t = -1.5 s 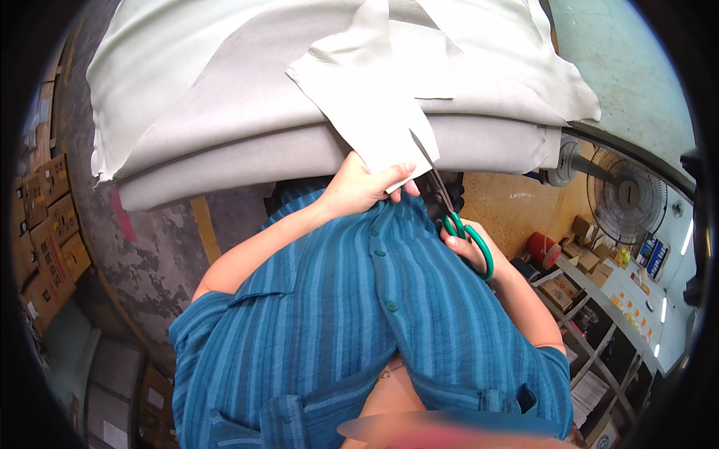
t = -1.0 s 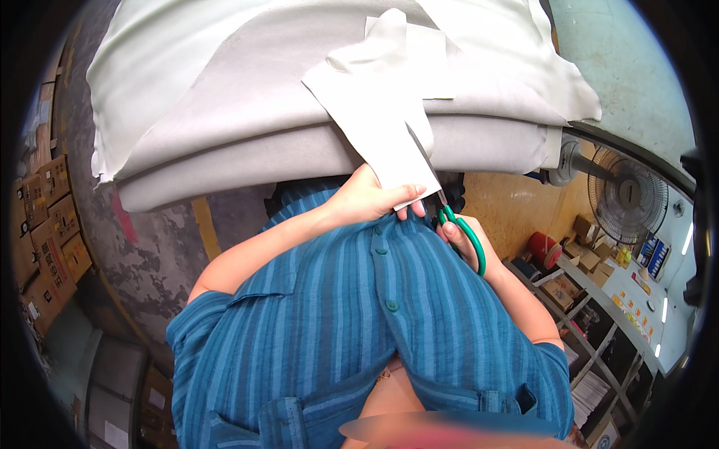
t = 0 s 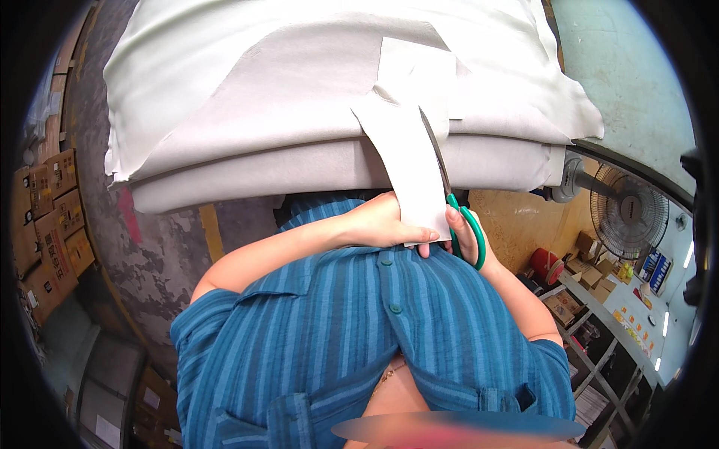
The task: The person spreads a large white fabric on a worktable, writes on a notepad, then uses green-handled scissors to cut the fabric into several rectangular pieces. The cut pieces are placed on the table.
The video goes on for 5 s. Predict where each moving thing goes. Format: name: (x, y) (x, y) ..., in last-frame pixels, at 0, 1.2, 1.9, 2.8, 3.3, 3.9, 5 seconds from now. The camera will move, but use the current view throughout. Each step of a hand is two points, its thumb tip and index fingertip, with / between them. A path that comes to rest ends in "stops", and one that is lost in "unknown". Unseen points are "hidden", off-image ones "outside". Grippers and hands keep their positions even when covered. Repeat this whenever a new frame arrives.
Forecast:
green-handled scissors: (449, 196) (486, 116) (462, 160) (450, 115) (454, 128) (437, 130) (537, 234)
long rectangular white fabric strip: (413, 174) (426, 100) (311, 78) (312, 122) (324, 109) (347, 137) outside
irregular white fabric scrap: hidden hidden hidden hidden hidden (355, 56) (360, 108)
left hand: (433, 232)/(436, 232) (426, 88)/(424, 43) (329, 57)/(341, 66) (319, 114)/(326, 109) (339, 83)/(348, 92) (365, 119)/(371, 114) outside
right hand: (447, 206)/(435, 226) (521, 184)/(453, 149) (513, 185)/(440, 194) (496, 172)/(454, 145) (464, 169)/(477, 161) (443, 179)/(459, 156) (532, 223)/(519, 229)

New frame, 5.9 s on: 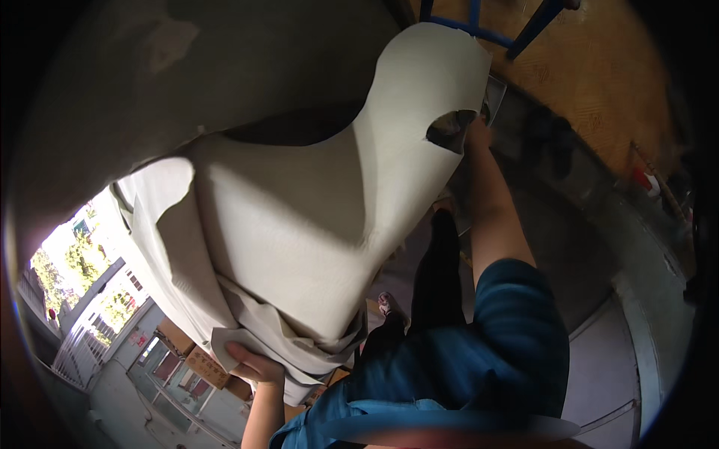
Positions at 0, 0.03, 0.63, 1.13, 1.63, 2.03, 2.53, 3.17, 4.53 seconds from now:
long rectangular white fabric strip: (234, 346) (235, 338) (226, 314) (224, 351) stops
irregular white fabric scrap: (262, 369) (262, 369) (262, 369) (258, 359) (246, 339) (247, 391) (254, 353) (207, 209) hidden
left hand: (223, 342)/(220, 327) (225, 339)/(223, 324) (205, 357)/(200, 338) (313, 405)/(310, 399) (340, 364)/(342, 358) (345, 357)/(349, 356) (310, 350)/(312, 348) (266, 347)/(268, 345) (151, 288)/(153, 283)
right hand: (461, 119)/(475, 121) (458, 122)/(471, 121) (485, 209)/(516, 176) (267, 355)/(253, 344) (252, 333)/(241, 326) (245, 389)/(241, 383) (253, 353)/(252, 346) (203, 206)/(206, 198) (228, 356)/(240, 358)

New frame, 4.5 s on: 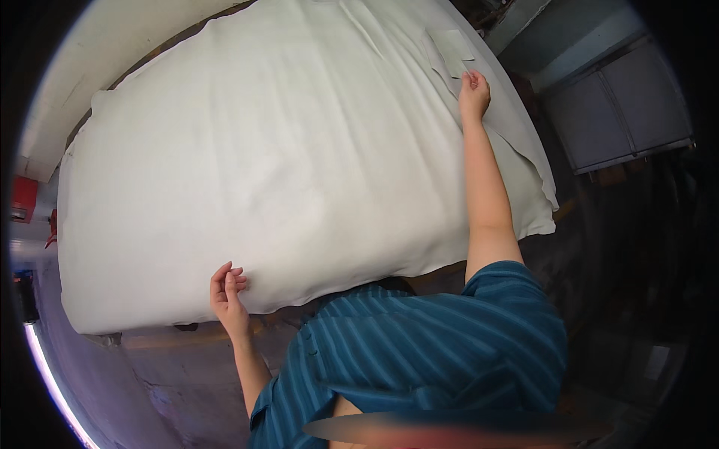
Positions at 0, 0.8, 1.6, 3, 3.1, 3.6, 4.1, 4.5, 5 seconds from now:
long rectangular white fabric strip: (452, 58) (316, 196) (321, 189) (243, 236) (243, 238) (242, 242) (240, 248) (272, 198) (311, 260)
large white fabric sheet: (281, 163) (281, 163) (249, 212) (245, 216) (244, 214) (248, 190) (247, 188) (225, 201) (230, 248)
left hand: (226, 273)/(229, 262) (278, 217)/(275, 217) (252, 290)/(263, 267) (242, 255)/(247, 247) (242, 254)/(248, 248) (239, 254)/(242, 251) (237, 260)/(238, 255) (253, 299)/(251, 297) (299, 277)/(283, 266)
right hand: (460, 73)/(466, 74) (330, 173)/(326, 157) (339, 164)/(350, 155) (269, 240)/(259, 235) (269, 242)/(259, 241) (265, 242)/(256, 245) (263, 246)/(254, 250) (284, 179)/(271, 154) (288, 238)/(262, 230)

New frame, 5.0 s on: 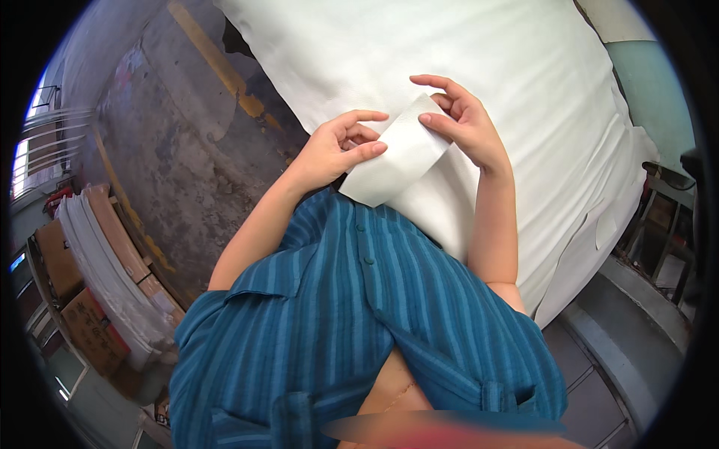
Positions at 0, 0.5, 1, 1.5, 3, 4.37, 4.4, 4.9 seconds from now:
long rectangular white fabric strip: (399, 152) (408, 134) (423, 112) (439, 104) (433, 62) (440, 49) (444, 50) (468, 49)
square white fabric piece: (607, 224) (607, 224) (607, 224) (607, 230) (459, 110) (461, 110) (460, 110) (472, 126)
left hand: (379, 145)/(376, 121) (357, 144)/(356, 138) (425, 131)/(441, 98) (417, 133)/(442, 105) (401, 53)/(414, 46) (426, 52)/(443, 39) (431, 51)/(445, 36) (457, 25)/(469, 19)
right hand: (424, 120)/(416, 87) (548, 134)/(560, 126) (588, 217)/(595, 225) (601, 237)/(598, 239) (483, 149)/(488, 159) (466, 135)/(481, 130) (466, 136)/(482, 131) (484, 148)/(505, 152)

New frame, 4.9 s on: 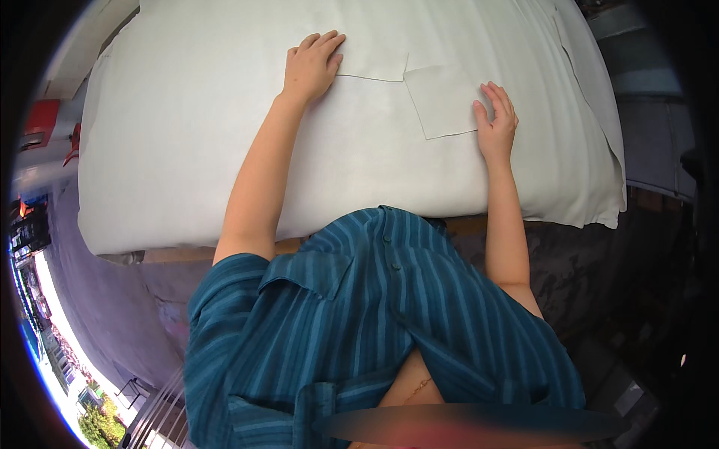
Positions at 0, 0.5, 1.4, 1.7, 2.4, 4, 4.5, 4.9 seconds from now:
long rectangular white fabric strip: (371, 58) (367, 90) (364, 95) (362, 96) (363, 93) (320, 114) stops
square white fabric piece: (444, 101) (444, 100) (420, 98) (417, 98) (427, 106) (427, 106) (427, 106) (469, 107)
large white fabric sheet: (326, 101) (326, 101) (326, 101) (326, 101) (326, 101) (326, 101) (372, 116) (341, 82)
left hand: (338, 53)/(335, 37) (362, 123)/(352, 132) (356, 123)/(351, 133) (354, 120)/(349, 131) (348, 114)/(342, 127) (367, 190)/(360, 184) (394, 97)/(366, 81) (445, 87)/(459, 89)
right hand: (469, 104)/(481, 88) (467, 104)/(477, 87) (449, 107)/(453, 90) (451, 107)/(451, 93) (523, 124)/(528, 117) (526, 229)/(519, 216) (572, 208)/(556, 190) (517, 148)/(501, 135)

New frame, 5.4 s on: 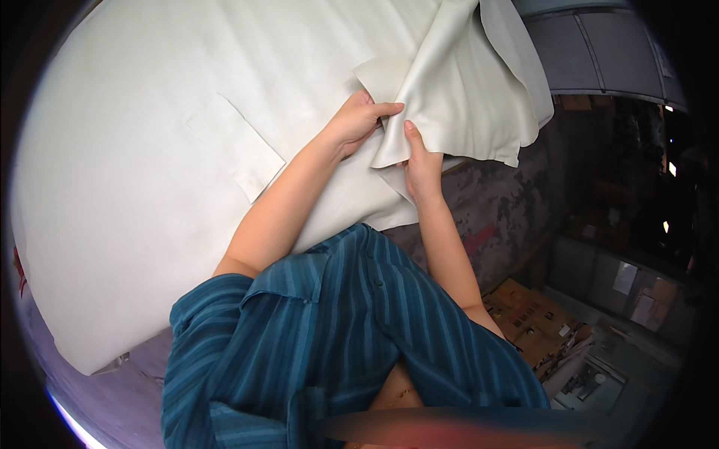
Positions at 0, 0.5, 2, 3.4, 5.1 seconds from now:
long rectangular white fabric strip: (238, 146) (238, 146) (238, 146) (363, 75) (466, 123)
square white fabric piece: (382, 79) (395, 77) (341, 64) stops
large white fabric sheet: (264, 101) (262, 100) (243, 111) (231, 127) (295, 106)
left hand: (403, 103)/(405, 97) (380, 77)/(400, 85) (184, 165)/(178, 177) (375, 106)/(381, 98) (463, 116)/(454, 108)
right hand: (408, 122)/(410, 114) (411, 123)/(420, 112) (483, 153)/(478, 148) (370, 137)/(362, 132) (490, 159)/(492, 160)

